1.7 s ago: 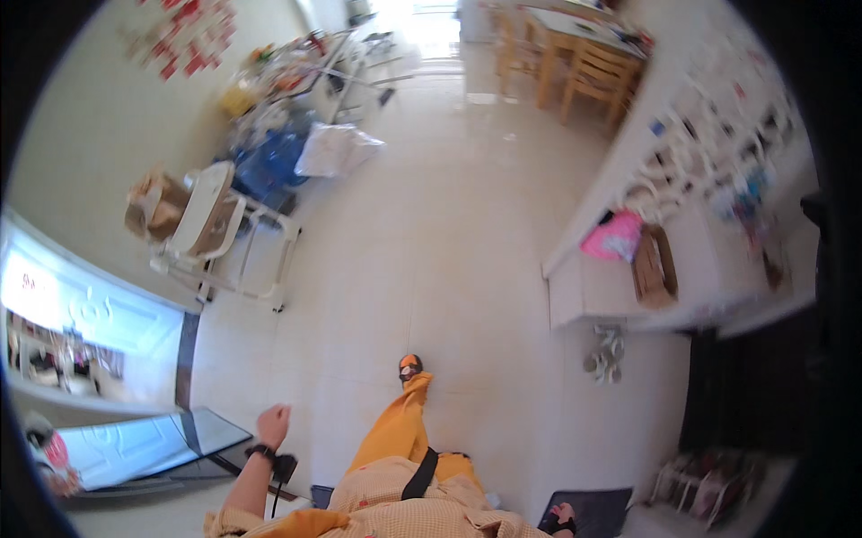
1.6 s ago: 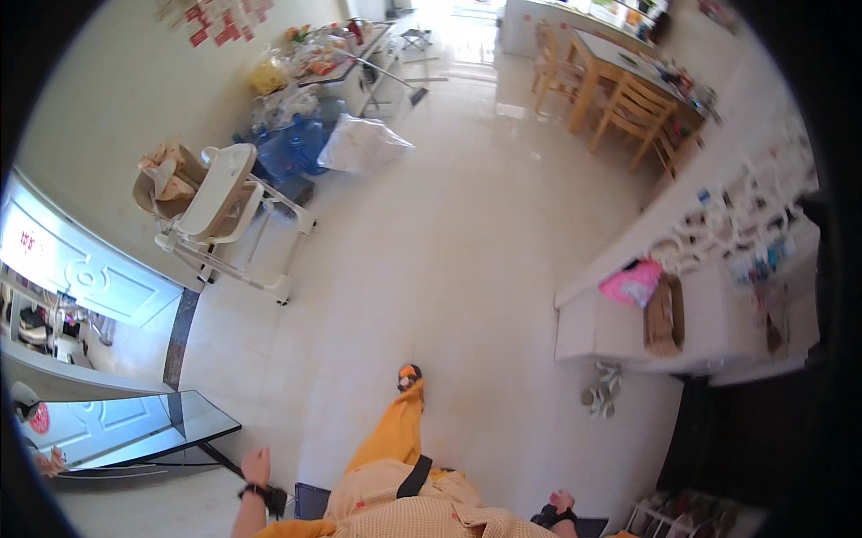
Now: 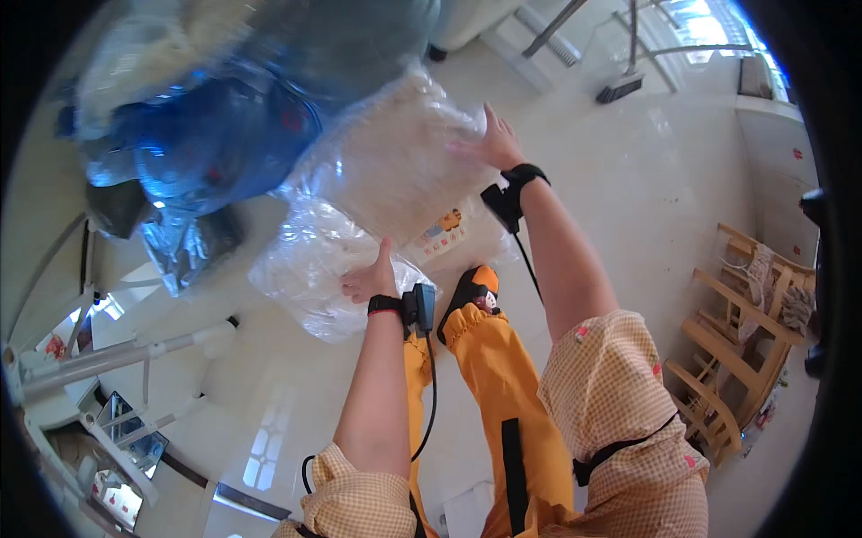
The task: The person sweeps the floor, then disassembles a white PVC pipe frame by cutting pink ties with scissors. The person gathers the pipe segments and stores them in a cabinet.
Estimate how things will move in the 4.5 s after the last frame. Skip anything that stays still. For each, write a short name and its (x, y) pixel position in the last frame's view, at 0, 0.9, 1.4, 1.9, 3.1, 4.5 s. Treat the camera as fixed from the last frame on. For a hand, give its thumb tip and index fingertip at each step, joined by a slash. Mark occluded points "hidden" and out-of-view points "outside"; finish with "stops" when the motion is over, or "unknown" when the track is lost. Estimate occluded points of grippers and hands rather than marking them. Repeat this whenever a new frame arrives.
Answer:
plastic bag of beige fabric: (397, 161) (431, 179) hidden outside hidden hidden
plastic bag of white fabric: (323, 266) (280, 349) (44, 444) (127, 7) (110, 73) (110, 73)
broom with metal handle: (633, 40) (633, 40) (633, 40) (633, 40) (633, 40) (655, 96)
left hand: (381, 250)/(342, 282) (257, 399)/(248, 383) unknown
right hand: (457, 148)/(480, 116) (478, 248)/(478, 225) unknown

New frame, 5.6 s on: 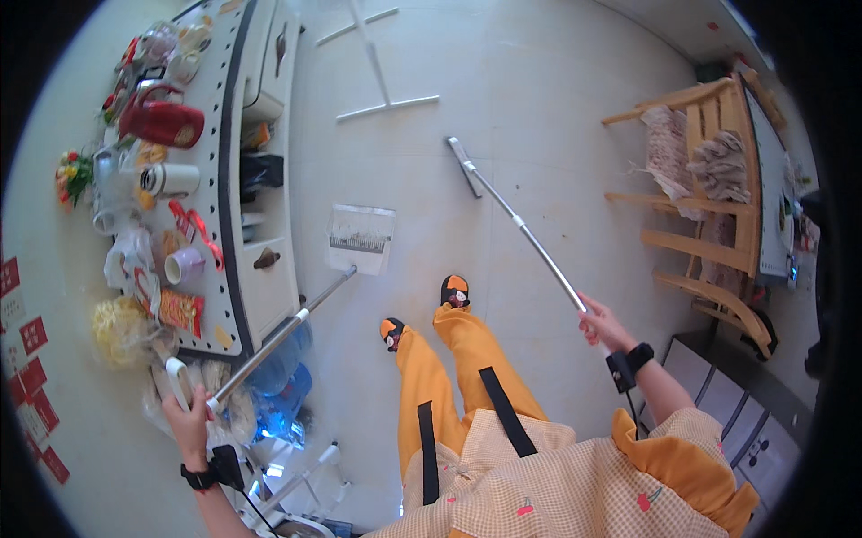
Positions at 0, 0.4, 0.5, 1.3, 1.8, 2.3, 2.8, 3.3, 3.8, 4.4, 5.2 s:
broom with metal handle: (519, 223) (560, 359) (575, 391) (529, 249) (535, 359) (530, 224) (591, 363) (596, 228) (642, 188) (619, 178) (597, 167)
white long-handled dustpan: (346, 276) (375, 248) (379, 246) (378, 249) (380, 250) (389, 252) (394, 249) (400, 239) (402, 217) (402, 193) (396, 191)
left hand: (197, 383)/(196, 392) (226, 333)/(225, 346) (222, 316)/(220, 327) (208, 270)/(202, 290) (215, 266)/(212, 281) (217, 249)/(212, 270) (242, 254)/(238, 256) (257, 260)/(244, 256) (275, 261)/(267, 265) (268, 238)/(249, 232) (278, 203)/(272, 217)
right hand: (581, 319)/(579, 298) (577, 472)/(574, 481) (572, 477)/(564, 487) (500, 283)/(497, 291) (494, 386)/(496, 400) (490, 273)/(481, 281) (562, 370)/(557, 378) (561, 256)/(560, 263) (637, 232)/(634, 240) (611, 234)/(610, 242) (578, 187)/(586, 194)

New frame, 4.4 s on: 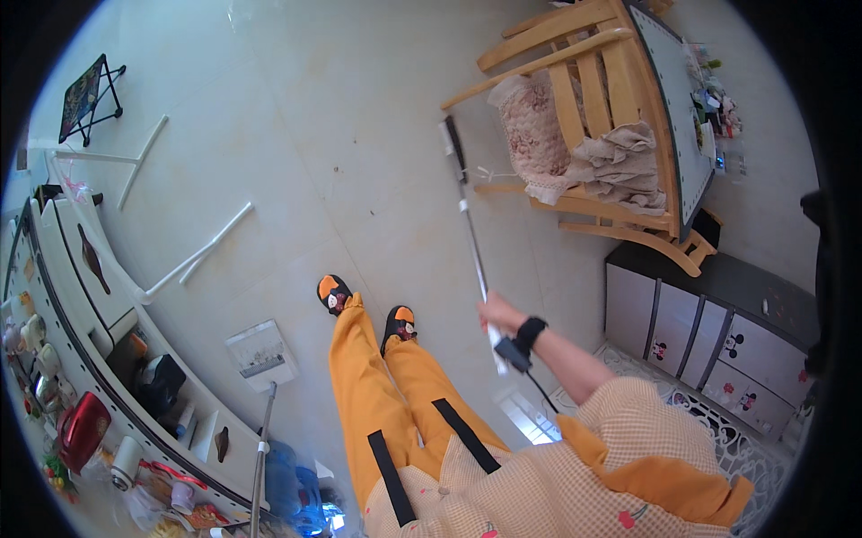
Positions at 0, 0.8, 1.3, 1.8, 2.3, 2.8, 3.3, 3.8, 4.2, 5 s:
broom with metal handle: (470, 226) (425, 308) (376, 157) (415, 102) (482, 110) (509, 219) (395, 280) (462, 260) (427, 237) (448, 111)
white long-handled dustpan: (271, 393) (264, 405) (264, 397) (272, 380) (316, 280) (309, 305) (296, 317) (294, 316) (299, 301) (358, 66)
left hand: (240, 535)/(225, 530) (223, 513)/(227, 517) (215, 500)/(218, 506) outside (291, 529)/(282, 535) (218, 517)/(221, 522) (211, 511)/(213, 516) (210, 503)/(211, 507) (212, 494)/(215, 501) (66, 251)/(89, 324)
right hand: (480, 307)/(481, 318) (410, 355)/(419, 369) (380, 243)/(388, 259) (402, 150)/(410, 154) (479, 165)/(487, 175) (522, 328)/(521, 337) (369, 346)/(379, 362) (514, 380)/(517, 377) (472, 330)/(473, 327) (505, 204)/(500, 184)

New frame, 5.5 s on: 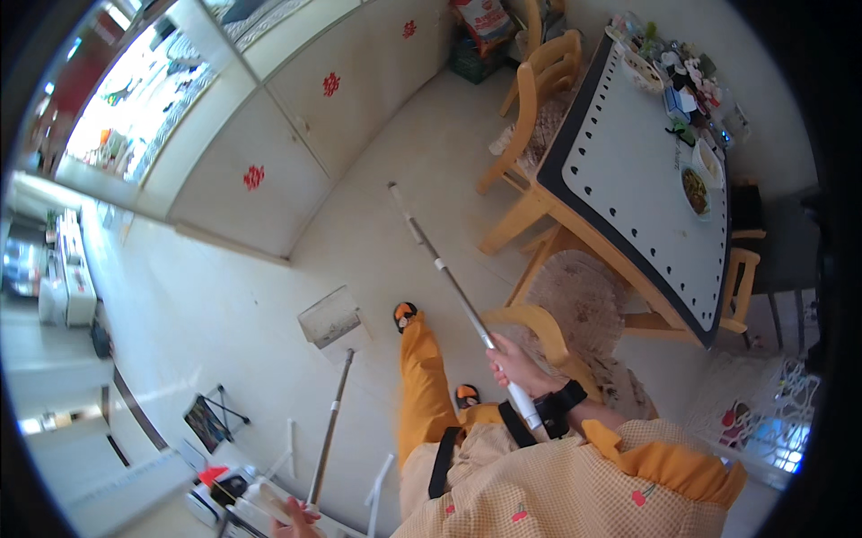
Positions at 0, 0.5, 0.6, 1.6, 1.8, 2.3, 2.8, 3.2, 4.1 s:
broom with metal handle: (451, 280) (473, 140) (482, 124) (410, 117) (405, 105) (333, 199) (312, 219) (326, 233) (230, 253)
white long-handled dustpan: (347, 360) (339, 207) (344, 195) (317, 194) (307, 211) (333, 286) (357, 337) (368, 345) (336, 322)
left hand: (287, 497)/(299, 505) (222, 292)/(221, 308) (223, 277)/(221, 294) (251, 292)/(259, 306) (263, 319)/(274, 333) (351, 413)/(368, 420) (407, 438)/(423, 440) (436, 426)/(450, 425) (425, 351)/(438, 338)
right hand: (491, 354)/(487, 341) (475, 179)/(473, 177) (478, 155)/(478, 156) (456, 129)/(462, 134) (428, 128)/(433, 130) (381, 227)/(380, 221) (370, 198)/(373, 198) (348, 234)/(349, 231) (244, 224)/(248, 225)

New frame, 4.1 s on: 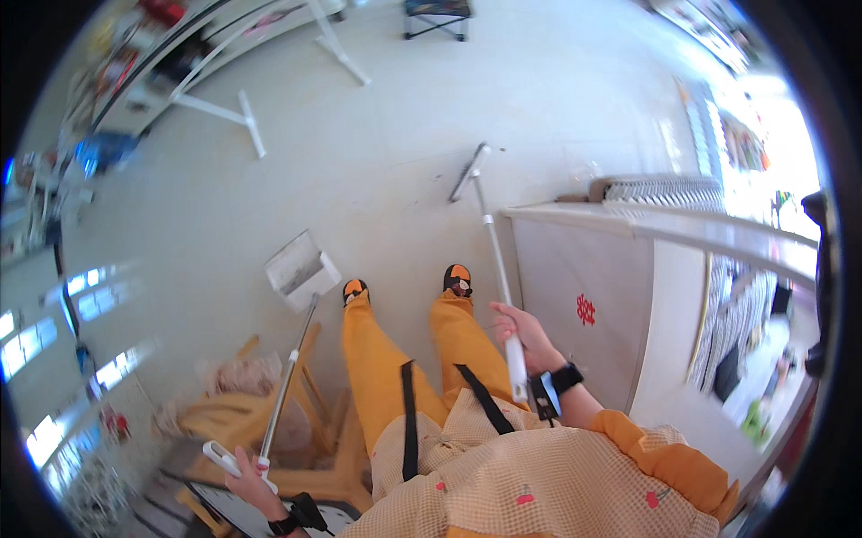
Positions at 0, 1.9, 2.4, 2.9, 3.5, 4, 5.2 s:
broom with metal handle: (493, 242) (274, 149) (298, 98) (192, 188) (280, 87) (172, 136) (279, 80)
white long-handled dustpan: (312, 305) (316, 283) (296, 268) (282, 256) (254, 232) (251, 232) (221, 185)
white PVC pipe frame: (236, 47) (236, 47) (236, 47) (236, 47) (236, 47) (236, 47) (225, 22)
left hand: (235, 447)/(243, 457) (233, 357)/(243, 368) (215, 330)/(223, 341) (187, 297)/(192, 307) (153, 268)/(158, 278) (145, 278)/(130, 296) (192, 45)/(184, 53)
right hand: (500, 304)/(494, 306) (313, 152)/(311, 156) (362, 123)/(363, 120) (206, 193)/(207, 193) (329, 102)/(332, 101) (194, 138)/(194, 140) (268, 113)/(287, 115)

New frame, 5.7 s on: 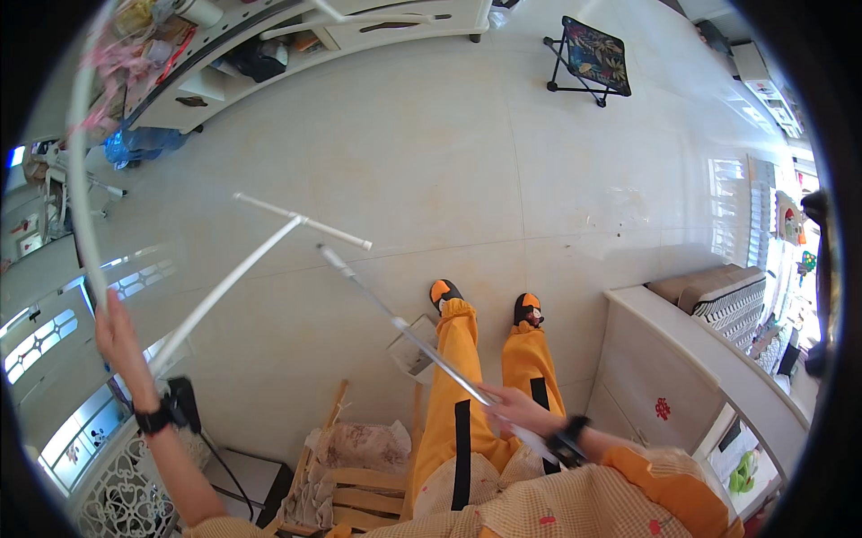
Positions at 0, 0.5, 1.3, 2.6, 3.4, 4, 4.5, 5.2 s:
broom with metal handle: (404, 330) (474, 261) (401, 155) (529, 105) (492, 62) stops
white PVC pipe frame: (84, 202) (66, 269) (100, 286) (297, 112) (255, 67) stops
black-handled scissors: hidden hidden outside outside outside outside outside (360, 34)
left hand: (113, 292)/(123, 298) (122, 409)/(130, 408) (161, 423)/(178, 434) (241, 178)/(229, 187) (291, 104)/(277, 98) (284, 71)/(294, 66) stops
right hand: (486, 410)/(474, 387) (538, 342)/(529, 329) (454, 187)/(450, 190) (537, 213)/(540, 212) outside outside outside (389, 26)/(380, 11)

